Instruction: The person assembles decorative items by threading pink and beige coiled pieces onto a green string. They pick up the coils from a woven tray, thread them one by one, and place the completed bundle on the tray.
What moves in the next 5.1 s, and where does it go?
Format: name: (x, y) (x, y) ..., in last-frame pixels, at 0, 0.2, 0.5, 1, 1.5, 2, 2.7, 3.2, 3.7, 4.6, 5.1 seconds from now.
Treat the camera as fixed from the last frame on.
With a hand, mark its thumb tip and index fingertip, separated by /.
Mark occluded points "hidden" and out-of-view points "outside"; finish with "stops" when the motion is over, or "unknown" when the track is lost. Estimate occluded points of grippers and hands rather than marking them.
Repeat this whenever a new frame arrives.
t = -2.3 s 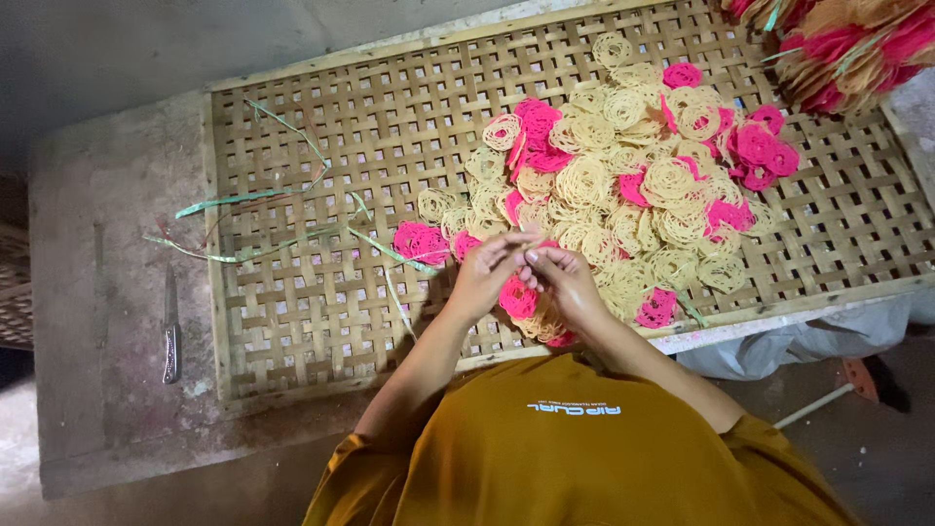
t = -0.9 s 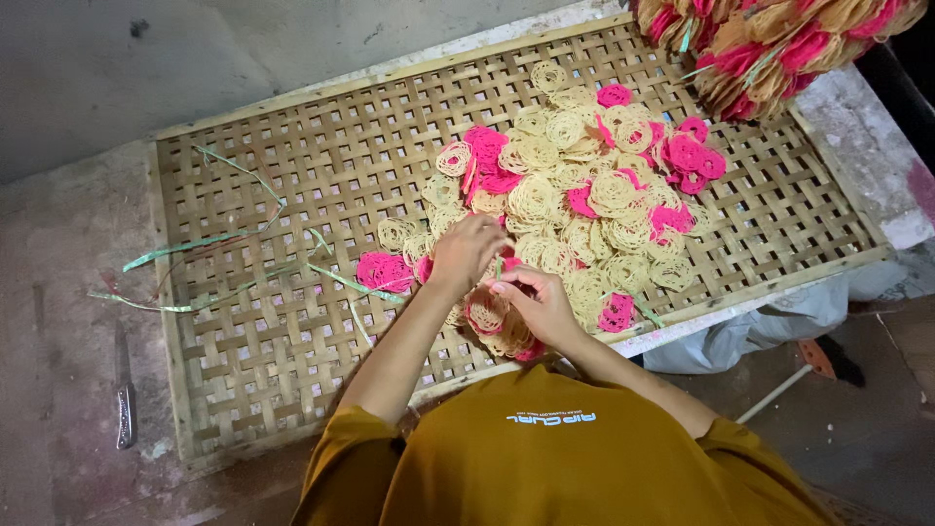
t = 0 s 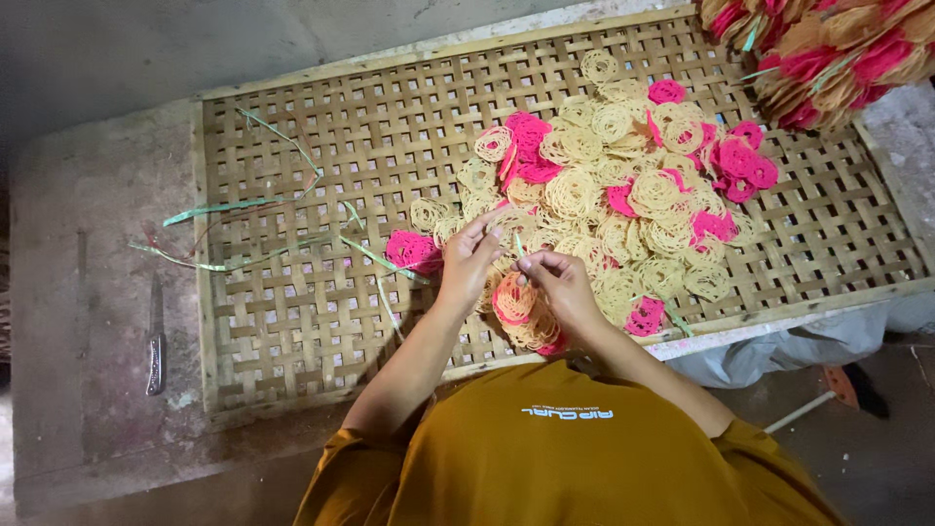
beige coil: (510, 229) (510, 230) (523, 246) (518, 265) hidden hidden hidden hidden hidden hidden hidden
beige coil: hidden hidden hidden hidden hidden (514, 212) (526, 262) hidden hidden hidden hidden
beige coil: hidden hidden hidden hidden hidden hidden hidden hidden (506, 222) (514, 275) hidden
left hand: (501, 229)/(510, 207) (500, 231)/(509, 210) (513, 251)/(529, 237) (509, 263)/(513, 246) (519, 266)/(528, 260) (508, 218)/(520, 211) (510, 258)/(528, 247) (498, 249)/(532, 234) (494, 219)/(504, 211) (507, 261)/(516, 254) (568, 215)/(578, 168)
right hand: (527, 262)/(517, 268) (526, 262)/(516, 266) (530, 260)/(520, 265) (521, 273)/(512, 274) (522, 275)/(519, 271) (533, 276)/(523, 277) (527, 265)/(514, 265) (533, 271)/(523, 269) (528, 264)/(516, 267) (544, 259)/(535, 239) (532, 280)/(526, 279)

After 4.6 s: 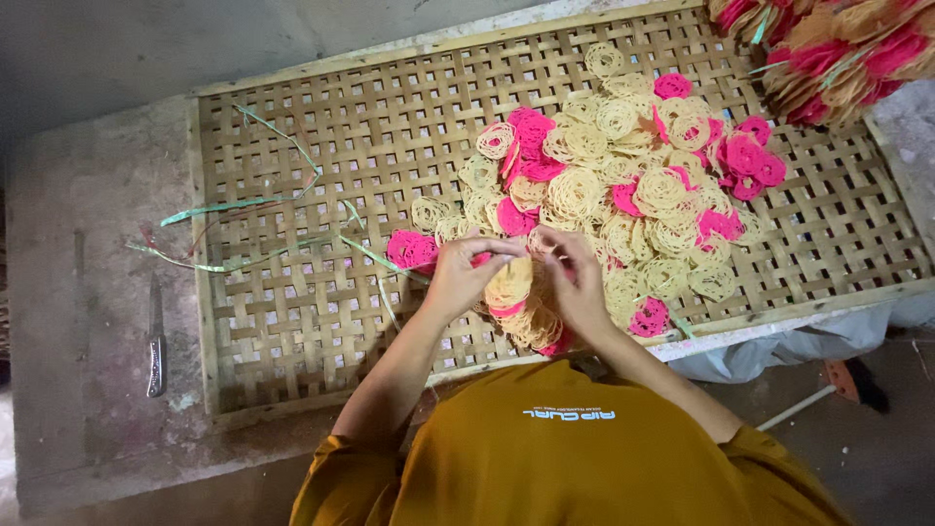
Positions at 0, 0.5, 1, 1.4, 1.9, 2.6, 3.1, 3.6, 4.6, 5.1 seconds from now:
beige coil: hidden hidden (523, 208) (521, 245) hidden hidden hidden hidden hidden hidden
beige coil: hidden hidden hidden hidden hidden (497, 219) (513, 244) hidden hidden hidden
beige coil: hidden hidden hidden hidden hidden hidden hidden hidden (492, 220) (509, 248)
left hand: (509, 258)/(518, 250) (571, 211)/(581, 163) (521, 215)/(533, 202) (512, 250)/(531, 232) (500, 229)/(511, 207) (479, 212)/(484, 207) (505, 248)/(518, 241) (516, 227)/(520, 209) (480, 210)/(489, 203) (495, 240)/(513, 235)
right hand: (547, 256)/(538, 235) (535, 277)/(528, 276) (534, 250)/(522, 255) (526, 250)/(513, 253) (526, 260)/(517, 257) (516, 253)/(509, 263) (516, 248)/(506, 250) (521, 257)/(513, 253) (507, 246)/(498, 253) (528, 255)/(519, 245)

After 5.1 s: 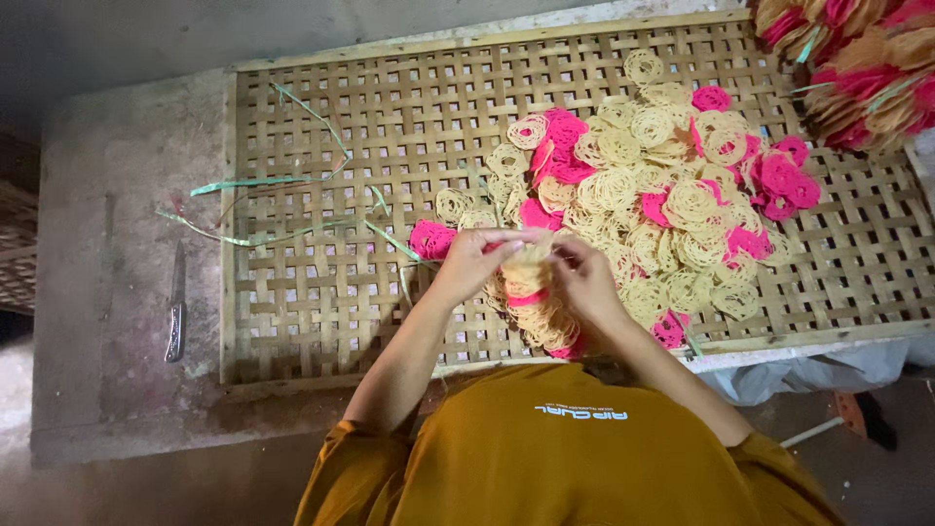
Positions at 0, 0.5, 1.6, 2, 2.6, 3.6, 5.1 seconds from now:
beige coil: hidden hidden (523, 214) (528, 240) hidden hidden hidden
pink coil: hidden hidden hidden hidden hidden (530, 219) (515, 273)
left hand: (519, 242)/(537, 238) (503, 223)/(506, 194) (506, 210)/(500, 210) (518, 238)/(532, 230) (508, 242)/(521, 212) (516, 224)/(524, 204) (475, 222)/(484, 199)
right hand: (549, 260)/(542, 249) (552, 258)/(542, 258) (531, 239)/(523, 249) (535, 250)/(526, 251) (540, 254)/(532, 254) (533, 244)/(524, 256) (514, 255)/(518, 255)

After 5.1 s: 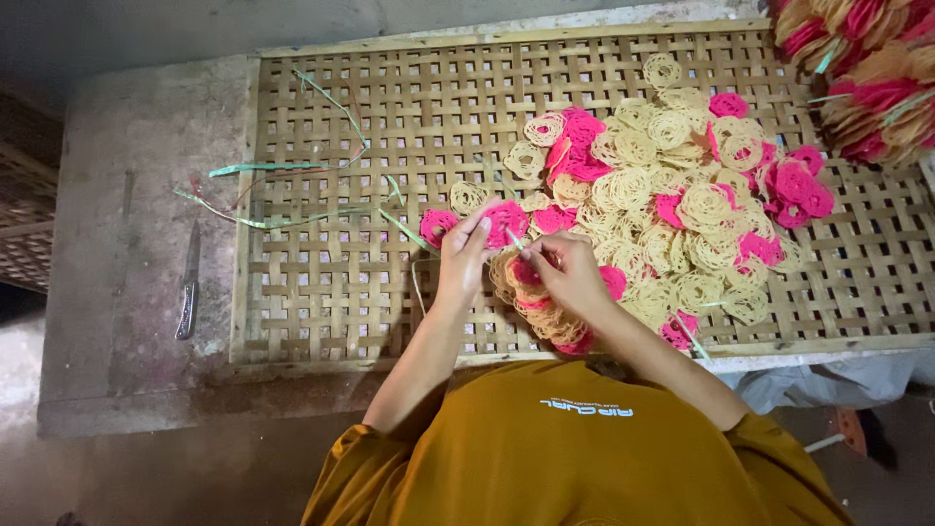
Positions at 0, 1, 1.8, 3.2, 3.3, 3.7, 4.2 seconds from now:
green string threaded with coils: (545, 304) (532, 327) (606, 285) (530, 326) stops
pink coil: (504, 224) (497, 292) (543, 270) (502, 318) (499, 322) (501, 318) (502, 314)
beige coil: hidden hidden hidden (495, 241) (503, 242) (517, 254) (509, 265)
left hand: (488, 220)/(498, 197) (482, 284)/(484, 277) (477, 254)/(472, 239) (490, 254)/(486, 244) (488, 247)/(496, 237) (510, 265)/(521, 247) (495, 262)/(500, 252)
right hand: (526, 254)/(529, 255) (665, 358)/(682, 350) (740, 317)/(724, 337) (543, 276)/(531, 278) (534, 275)/(523, 279) (528, 261)/(516, 266) (509, 272)/(499, 274)

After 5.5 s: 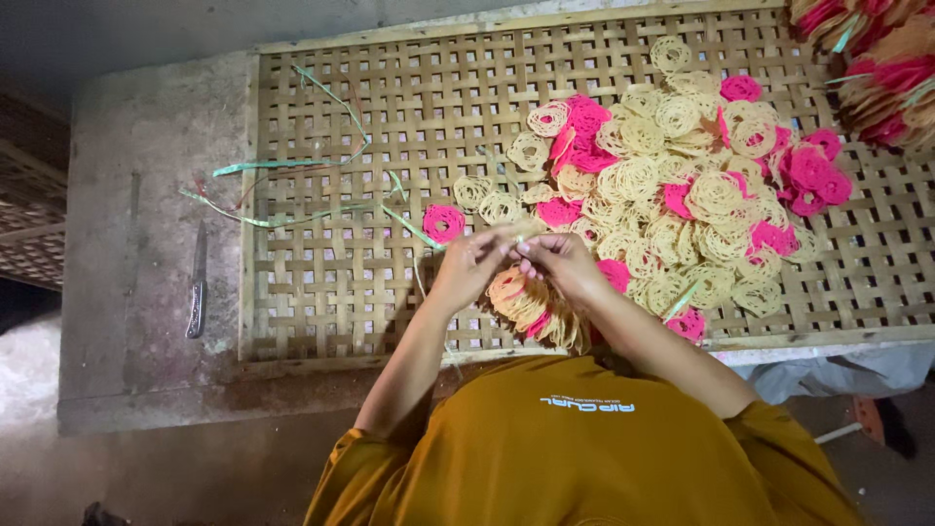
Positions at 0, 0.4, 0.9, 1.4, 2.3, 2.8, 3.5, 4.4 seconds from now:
beige coil: (519, 234) (517, 259) hidden hidden hidden hidden hidden hidden
beige coil: (472, 191) (472, 191) (472, 191) (472, 191) (472, 191) (490, 197) (512, 222) hidden
left hand: (506, 247)/(516, 228) (497, 260)/(530, 238) (502, 221)/(493, 189) (501, 215)/(502, 197) (491, 204)/(493, 178) (484, 186)/(487, 167) (500, 221)/(508, 201) (530, 232)/(529, 207)
right hand: (524, 247)/(514, 255) (537, 250)/(531, 235) (533, 261)/(523, 261) (521, 243)/(511, 251) (524, 251)/(514, 256) (521, 251)/(515, 256) (520, 239)/(511, 243) (542, 267)/(531, 266)

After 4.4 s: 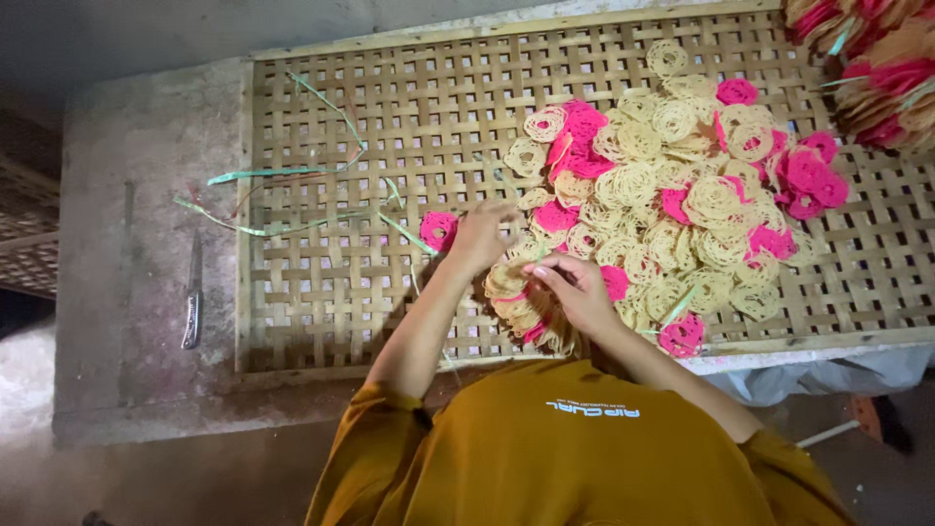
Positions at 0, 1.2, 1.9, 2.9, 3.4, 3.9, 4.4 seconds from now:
beige coil: hidden (510, 214) (519, 238) hidden hidden hidden hidden
beige coil: hidden hidden hidden (508, 215) (523, 239) hidden hidden
left hand: (527, 236)/(525, 210) (494, 212)/(499, 195) (511, 237)/(501, 231) (498, 210)/(508, 194) (512, 251)/(528, 232) (533, 236)/(554, 219) (539, 146)/(552, 130)
right hand: (538, 271)/(528, 270) (527, 246)/(517, 251) (536, 241)/(530, 229) (528, 252)/(518, 257) (527, 247)/(516, 249) (524, 256)/(517, 253) (531, 257)/(524, 258)

